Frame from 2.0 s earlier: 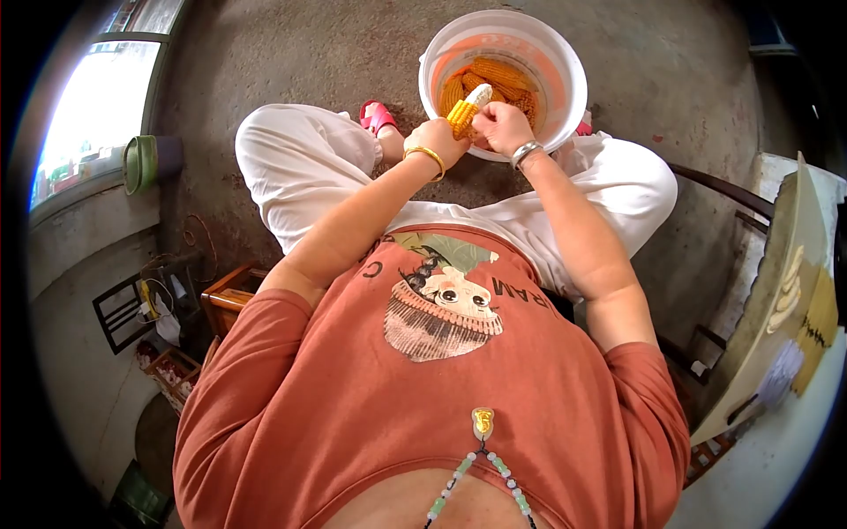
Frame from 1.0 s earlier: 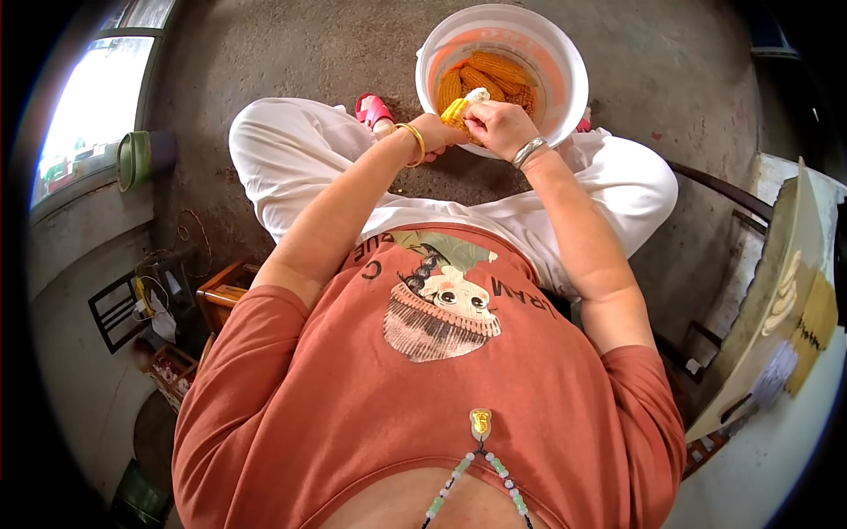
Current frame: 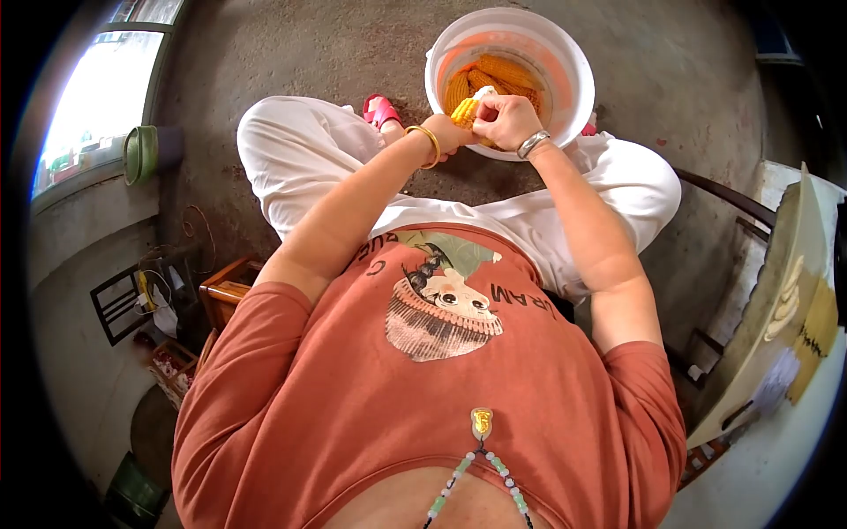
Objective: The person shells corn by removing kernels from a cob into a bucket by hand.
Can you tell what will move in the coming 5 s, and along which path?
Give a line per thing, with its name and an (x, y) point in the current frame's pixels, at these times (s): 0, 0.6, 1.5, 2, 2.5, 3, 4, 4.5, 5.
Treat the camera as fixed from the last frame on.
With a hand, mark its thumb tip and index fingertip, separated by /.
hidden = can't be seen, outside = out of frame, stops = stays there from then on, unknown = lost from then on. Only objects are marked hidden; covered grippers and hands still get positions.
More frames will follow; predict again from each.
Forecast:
partly shelled corn cob: (468, 111) (468, 110) (465, 107) (465, 110) (467, 109) (467, 109) (482, 127) (489, 125) (491, 123)
left hand: (482, 138)/(460, 143) (485, 139)/(456, 142) (476, 132)/(460, 143) (480, 135)/(460, 147) (482, 134)/(458, 146) (477, 138)/(455, 147) (484, 127)/(483, 151) (487, 124)/(490, 148) (488, 125)/(494, 137)
right hand: (476, 124)/(484, 119) (475, 122)/(482, 117) (475, 119)/(480, 114) (477, 121)/(481, 117) (474, 121)/(481, 117) (503, 96)/(511, 93) (484, 93)/(491, 93) (493, 89)/(498, 91) (494, 87)/(500, 89)

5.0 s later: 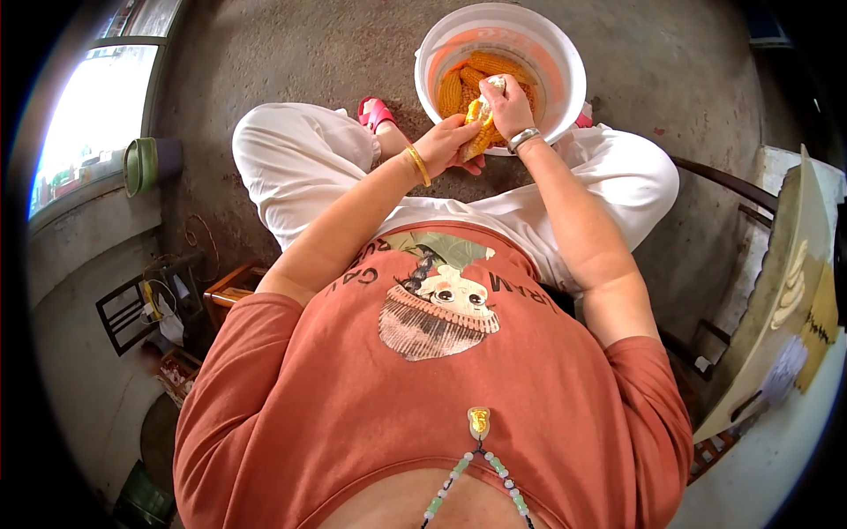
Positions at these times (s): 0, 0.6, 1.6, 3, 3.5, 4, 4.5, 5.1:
partly shelled corn cob: (480, 119) (481, 120) (497, 101) (507, 92) (506, 91) (504, 93) (504, 92) (481, 96)
left hand: (476, 121)/(484, 132) (482, 117)/(478, 131) (498, 109)/(499, 119) (493, 91)/(497, 93) (498, 101)/(503, 107) (500, 101)/(496, 107) (502, 93)/(496, 108) (472, 83)/(484, 101)
right hand: (481, 83)/(488, 85) (482, 84)/(496, 84) (499, 74)/(513, 73) (524, 61)/(528, 64) (519, 61)/(522, 62) (523, 62)/(525, 61) (522, 63)/(525, 66) (491, 70)/(490, 70)

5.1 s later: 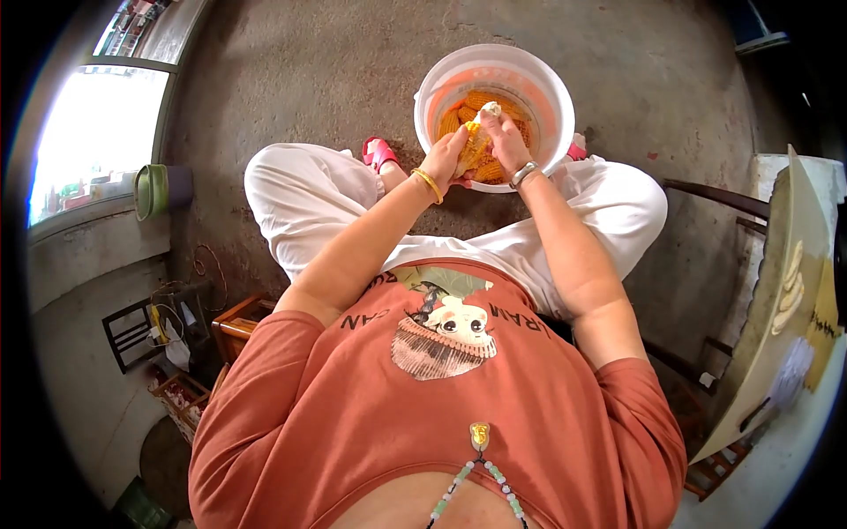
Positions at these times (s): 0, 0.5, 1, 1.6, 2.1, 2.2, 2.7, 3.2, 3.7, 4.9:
partly shelled corn cob: (475, 138) (464, 141) (457, 139) stops
left hand: (466, 127)/(478, 142) (469, 156)/(469, 161) (467, 163)/(467, 166) (471, 164)/(462, 169) (474, 160)/(459, 170) (474, 161)/(462, 170) (471, 161)/(464, 170) (469, 162)/(473, 165) (470, 161)/(470, 165) (468, 163)/(460, 167)
right hand: (483, 113)/(482, 112) (468, 126)/(463, 125) (468, 130)/(459, 131) (466, 133)/(458, 138) (473, 136)/(464, 139) (471, 133)/(463, 138) (463, 136)/(461, 142) (464, 133)/(457, 136) (458, 137)/(455, 134) (463, 143)/(460, 136)

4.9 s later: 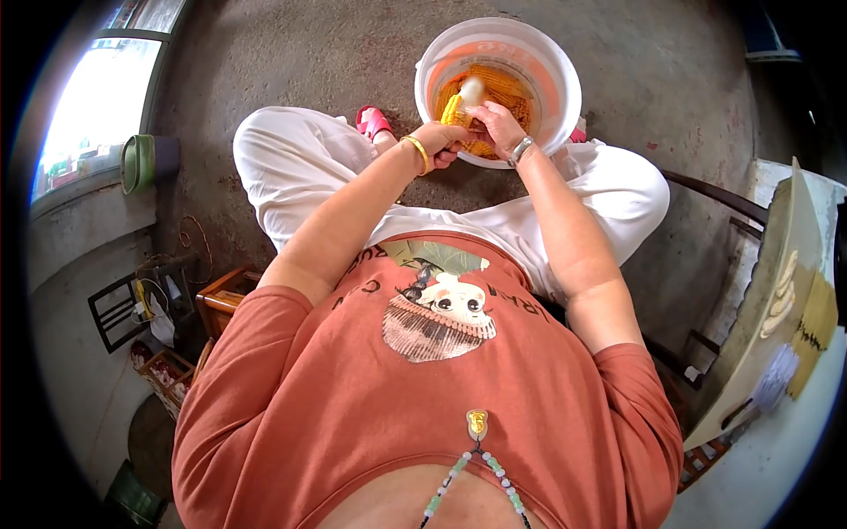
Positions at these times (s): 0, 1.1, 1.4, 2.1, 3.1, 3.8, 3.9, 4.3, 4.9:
left hand: (470, 135)/(461, 138) (472, 139)/(468, 142) (471, 139)/(466, 141) (470, 139)/(464, 140) (472, 137)/(465, 141) (483, 147)/(474, 147) (482, 147)/(474, 147) (456, 109)/(476, 135) (457, 105)/(475, 135)

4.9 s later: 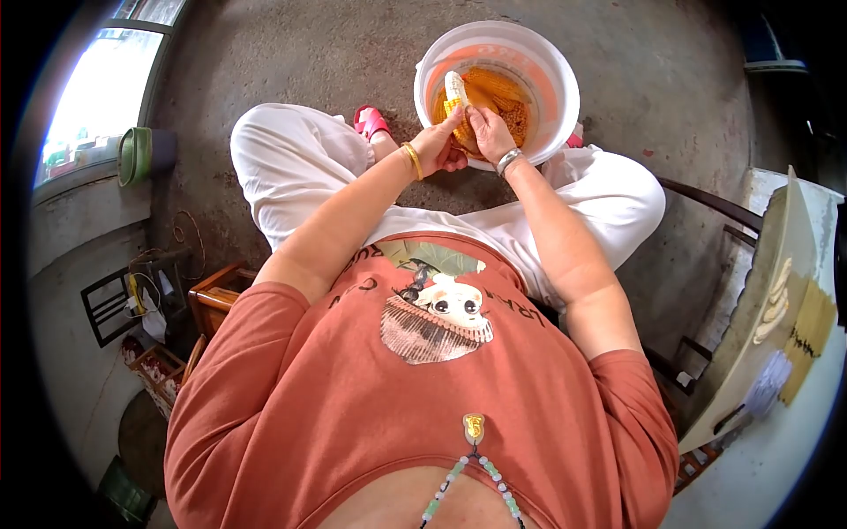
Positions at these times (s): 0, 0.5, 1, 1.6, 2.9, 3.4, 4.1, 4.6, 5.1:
partly shelled corn cob: (461, 111) (459, 113) (460, 114) (467, 117) (472, 115) (473, 118) (483, 124) stops
left hand: (457, 106)/(474, 137) (456, 102)/(472, 133) (457, 105)/(471, 137) (470, 108)/(475, 144) (475, 120)/(476, 139) (468, 121)/(475, 145) (475, 124)/(480, 147) (480, 130)/(471, 156) (482, 128)/(470, 152)
right hand: (468, 109)/(463, 110) (471, 107)/(468, 114) (467, 109)/(458, 116) (479, 105)/(472, 120) (476, 100)/(470, 104) (474, 101)/(468, 103) (484, 94)/(479, 102) (482, 97)/(484, 104) (488, 98)/(487, 104)

